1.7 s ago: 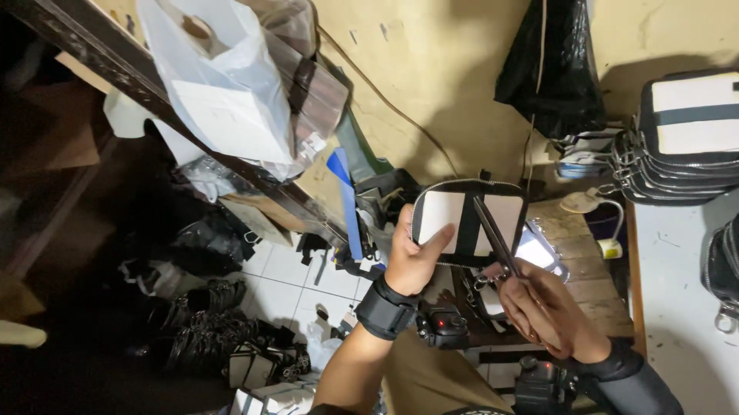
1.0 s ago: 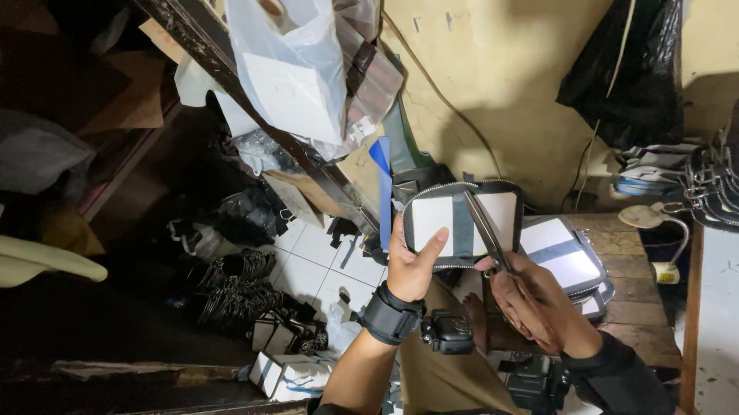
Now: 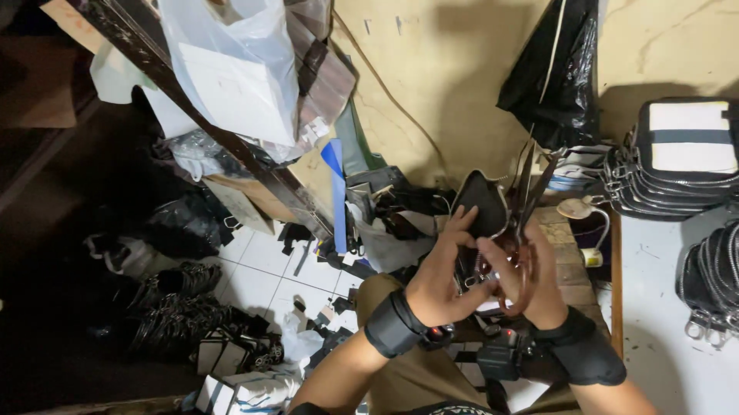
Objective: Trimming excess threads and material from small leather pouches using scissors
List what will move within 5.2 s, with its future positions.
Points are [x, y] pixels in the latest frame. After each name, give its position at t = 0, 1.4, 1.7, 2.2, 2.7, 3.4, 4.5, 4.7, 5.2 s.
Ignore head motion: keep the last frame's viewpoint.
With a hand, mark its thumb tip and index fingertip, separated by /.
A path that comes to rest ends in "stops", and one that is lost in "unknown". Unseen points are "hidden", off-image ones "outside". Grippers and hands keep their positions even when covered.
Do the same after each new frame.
large scissors with red-brown handles: [517, 233] [460, 292] [469, 292] [512, 262] [609, 256] outside [662, 280] [616, 277] [593, 277]
black zippered pouch with white lining: [480, 219] [422, 259] [421, 257] [432, 251] [516, 225] outside outside stops
left hand: [493, 283]/[472, 250] [395, 252]/[391, 246] [394, 249]/[390, 244] [396, 237]/[391, 237] [470, 253]/[467, 243] [731, 277]/[680, 264] [490, 248]/[469, 223] [493, 251]/[473, 219] [489, 250]/[476, 215]
right hand: [479, 238]/[493, 215] [463, 307]/[441, 310] [459, 304]/[452, 304] [486, 267]/[502, 279] [574, 254]/[592, 258] outside [624, 280]/[626, 280] [587, 277]/[588, 269] [570, 275]/[572, 270]

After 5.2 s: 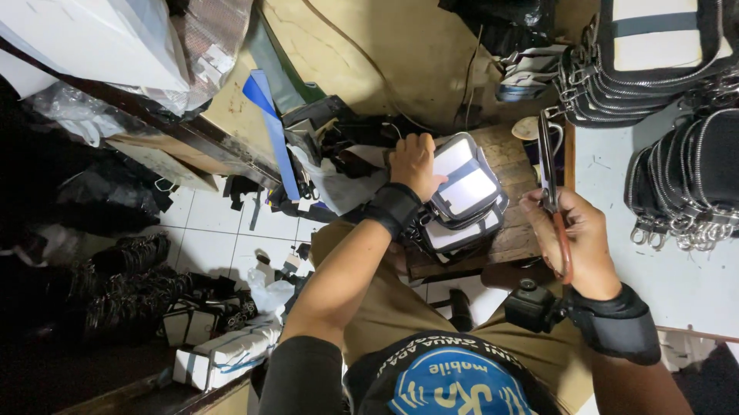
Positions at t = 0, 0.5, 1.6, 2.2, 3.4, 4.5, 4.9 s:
large scissors with red-brown handles: [552, 204] [534, 190] [430, 223] [429, 221] [431, 216] [428, 227] [425, 223]
black zippered pouch with white lining: [462, 175] [460, 165] [301, 249] [282, 263] [268, 273] [284, 257] [301, 250]
left hand: [445, 183]/[427, 148] [430, 169]/[423, 134] [329, 208]/[312, 172] [328, 213]/[311, 180] [332, 218]/[325, 200] [325, 224]/[307, 194] [331, 222]/[316, 199]
right hand: [528, 205]/[530, 198] [511, 194]/[515, 172] [426, 244]/[414, 245] [414, 243]/[416, 228] [426, 236]/[422, 227] [417, 258]/[432, 247] [407, 244]/[424, 213]

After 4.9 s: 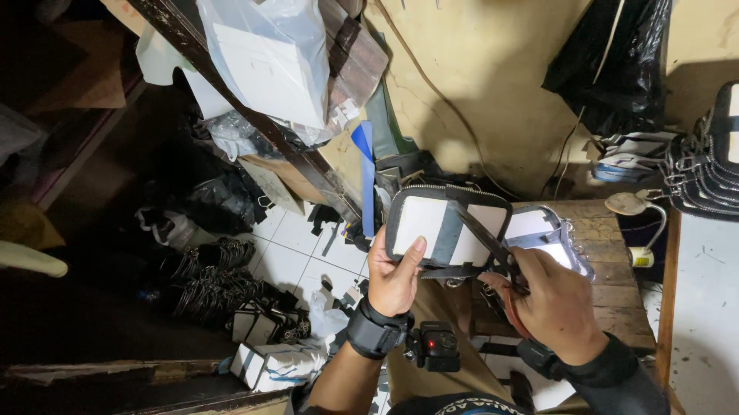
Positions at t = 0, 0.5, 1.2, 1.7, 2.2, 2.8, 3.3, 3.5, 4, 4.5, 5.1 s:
large scissors with red-brown handles: [506, 261] [506, 257] [602, 233] [568, 240] [507, 279] [515, 280] [531, 267] [573, 244] [542, 244] [538, 248] [501, 284]
black zippered pouch with white lining: [448, 232] [452, 229] [540, 222] [486, 248] [463, 241] [468, 246] [523, 218] [514, 234] [462, 267] [454, 270] [444, 254]
left hand: [421, 242]/[411, 221] [428, 242]/[419, 221] [521, 260]/[472, 192] [453, 228]/[446, 215] [436, 227]/[424, 224] [441, 233]/[433, 231] [501, 269]/[513, 223] [487, 239]/[479, 202] [444, 236]/[445, 220] [440, 231]/[440, 230] [428, 227]/[426, 223]
right hand: [485, 276]/[507, 251] [490, 276]/[513, 270] [551, 226]/[563, 204] [525, 245]/[568, 268] [498, 295]/[484, 293] [496, 294]/[492, 289] [495, 282]/[524, 241] [527, 255]/[545, 258] [505, 256]/[511, 233] [500, 263]/[503, 239] [501, 311]/[485, 301]

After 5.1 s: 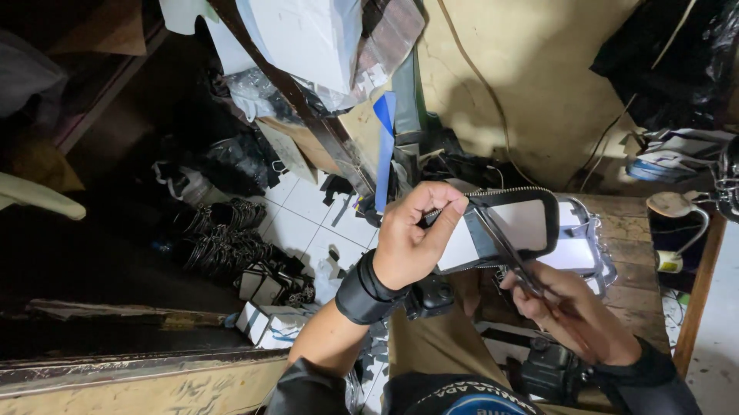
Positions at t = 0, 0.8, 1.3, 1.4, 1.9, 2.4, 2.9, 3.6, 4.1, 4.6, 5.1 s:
large scissors with red-brown handles: [524, 274] [535, 269] [672, 291] outside outside outside [616, 274] [630, 271] [532, 267] [517, 268] [517, 266]
black zippered pouch with white lining: [491, 228] [495, 233] [646, 288] outside outside outside outside outside hidden hidden hidden
black zippered pouch with white lining: [572, 236] [572, 236] [572, 236] [572, 236] [572, 236] [537, 230] [538, 228] [558, 180] [505, 126] [482, 136] [471, 137]
left hand: [461, 205]/[459, 201] [464, 202]/[463, 205] [524, 233]/[534, 229] [550, 249]/[552, 220] [555, 239]/[546, 233] [517, 224]/[497, 206] [517, 224]/[502, 208] [514, 187]/[515, 179] [460, 165]/[452, 133] [443, 178]/[436, 150] [434, 177]/[424, 145]
right hand: [521, 302]/[505, 290] [519, 289]/[509, 283] [619, 288]/[641, 252] [699, 315]/[738, 324] outside outside [589, 277]/[603, 265] [602, 281]/[629, 287] [541, 283]/[502, 279] [527, 284]/[486, 279] [523, 283]/[487, 280]

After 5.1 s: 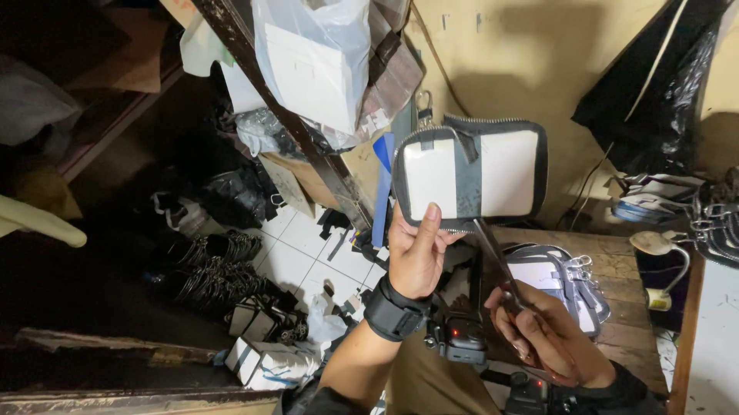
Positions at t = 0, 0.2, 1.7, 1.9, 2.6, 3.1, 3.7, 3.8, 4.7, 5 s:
large scissors with red-brown handles: [513, 294] [533, 281] [510, 306] [507, 307] [532, 292] [523, 299] [522, 308] [525, 306] [548, 288] [544, 293]
black zippered pouch with white lining: [470, 175] [481, 191] [468, 184] [471, 186] [524, 208] [499, 203] [501, 204] [507, 206] [541, 211] [537, 210]
left hand: [434, 209]/[423, 179] [442, 223]/[423, 186] [431, 215]/[417, 186] [434, 216]/[418, 201] [511, 287]/[475, 193] [471, 232]/[462, 207] [493, 266]/[472, 221] [498, 271]/[477, 221] [517, 272]/[503, 246] [497, 251]/[492, 251]
right hand: [519, 310]/[485, 308] [543, 297]/[499, 297] [518, 326]/[484, 319] [505, 327]/[480, 320] [532, 309]/[499, 284] [524, 318]/[489, 285] [523, 326]/[488, 304] [527, 323]/[492, 296] [538, 307]/[532, 318] [532, 306]/[525, 320]

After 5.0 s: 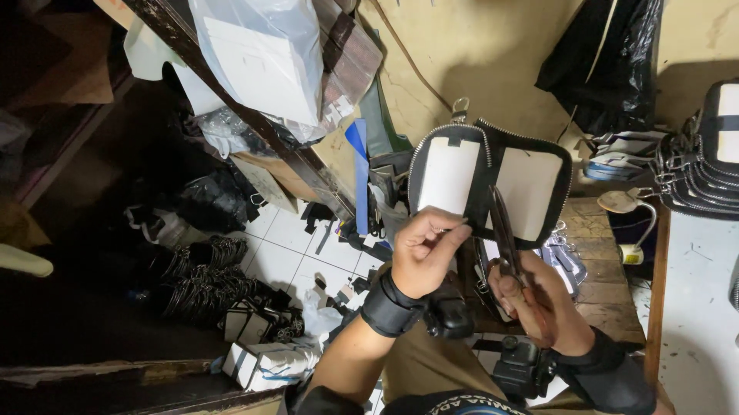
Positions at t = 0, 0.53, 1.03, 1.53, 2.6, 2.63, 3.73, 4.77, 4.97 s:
large scissors with red-brown handles: [512, 265] [492, 288] [480, 289] [488, 286] [561, 234] [561, 235] [492, 268] outside outside
black zippered pouch with white lining: [488, 186] [451, 169] [450, 170] [447, 170] [480, 244] [480, 245] [455, 234] [705, 245] outside
left hand: [465, 229]/[460, 230] [423, 217]/[423, 219] [421, 222]/[421, 223] [422, 221]/[423, 220] [453, 235]/[437, 217] [453, 235]/[436, 222] [431, 228]/[422, 213] [558, 273]/[556, 245] [544, 266]/[542, 252]
right hand: [500, 279]/[497, 294] [502, 311]/[459, 268] [496, 300]/[449, 282] [482, 301]/[458, 284] [531, 240]/[535, 236] [530, 239]/[533, 236] [486, 278]/[474, 284] outside outside

